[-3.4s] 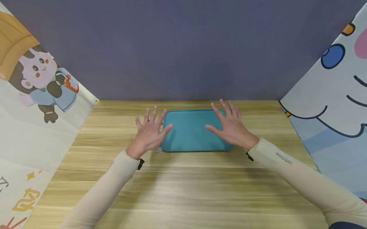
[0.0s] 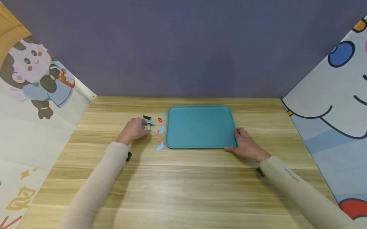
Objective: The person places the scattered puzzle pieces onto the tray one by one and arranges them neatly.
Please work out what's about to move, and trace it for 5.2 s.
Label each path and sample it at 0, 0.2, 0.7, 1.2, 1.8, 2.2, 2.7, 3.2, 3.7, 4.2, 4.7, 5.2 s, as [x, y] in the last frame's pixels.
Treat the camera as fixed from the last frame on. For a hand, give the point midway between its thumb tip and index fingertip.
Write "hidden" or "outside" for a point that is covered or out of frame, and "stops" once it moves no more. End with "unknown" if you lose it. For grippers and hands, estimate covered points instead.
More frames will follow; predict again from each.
yellow and blue puzzle piece: [147, 127] [145, 127] [142, 123] [157, 116] [171, 115] [176, 116] stops
left hand: [147, 128] [145, 129] [143, 126] [156, 120] [171, 119] [177, 120] [177, 120] [175, 118] [160, 117] [154, 127] [161, 130] [163, 130]

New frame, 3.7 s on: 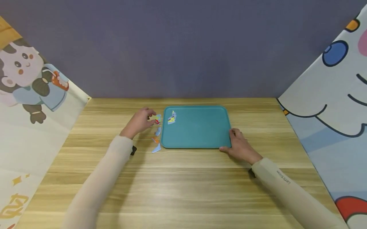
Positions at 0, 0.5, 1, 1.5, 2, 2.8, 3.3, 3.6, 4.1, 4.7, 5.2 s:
small pale blue puzzle piece: [158, 131] [158, 131] [158, 131] [159, 130] [158, 128] [165, 119] [178, 116] [182, 115] [183, 116] stops
left hand: [156, 119] [150, 129] [158, 132] [159, 132] [157, 132] [164, 122] [178, 118] [182, 117] [185, 118] [186, 118] [179, 119]

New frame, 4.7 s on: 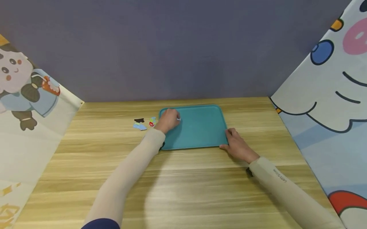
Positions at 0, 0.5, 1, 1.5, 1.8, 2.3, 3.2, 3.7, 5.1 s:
orange puzzle piece: [151, 143] [151, 143] [151, 143] [151, 143] [151, 143] [151, 142] [149, 139] [157, 132] hidden
left hand: [181, 120] [173, 120] [164, 123] [153, 136] [151, 143] [153, 143] [149, 141] [157, 133] [170, 133]

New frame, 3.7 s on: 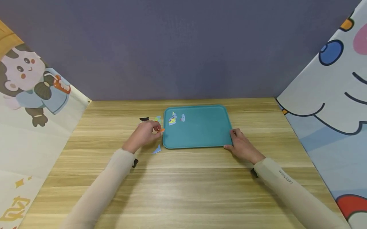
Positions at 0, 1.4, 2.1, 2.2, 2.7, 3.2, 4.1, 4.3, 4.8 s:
orange puzzle piece: [161, 131] hidden [173, 133] stops
light blue triangular puzzle piece: [157, 150] [157, 150] [157, 150] [157, 150] [157, 150] [157, 148] [168, 135] [174, 133] [185, 130]
left hand: [161, 132] [174, 133] [156, 129] [154, 131] [159, 151] [159, 150] [168, 138] [175, 135] [183, 132]

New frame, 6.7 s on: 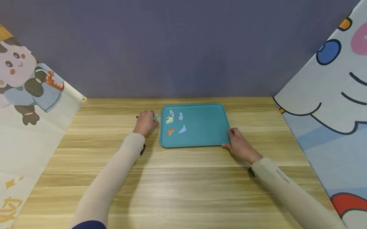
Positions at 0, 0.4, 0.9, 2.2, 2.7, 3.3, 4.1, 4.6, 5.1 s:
red and green puzzle piece: [155, 118] [156, 117] [163, 111] hidden [189, 114] stops
left hand: [155, 120] [156, 119] [164, 114] [193, 117] [186, 109] [168, 109] [144, 113] [143, 120] [140, 123]

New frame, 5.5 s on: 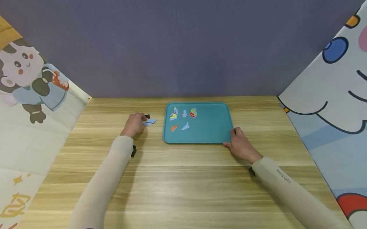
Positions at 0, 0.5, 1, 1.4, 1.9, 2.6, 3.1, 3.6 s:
elongated light blue puzzle piece: [151, 121] [152, 121] [156, 119] [164, 118] [177, 116] [196, 124] [199, 124] [200, 124]
left hand: [145, 123] [147, 123] [151, 122] [159, 121] [173, 120] [195, 127] stops

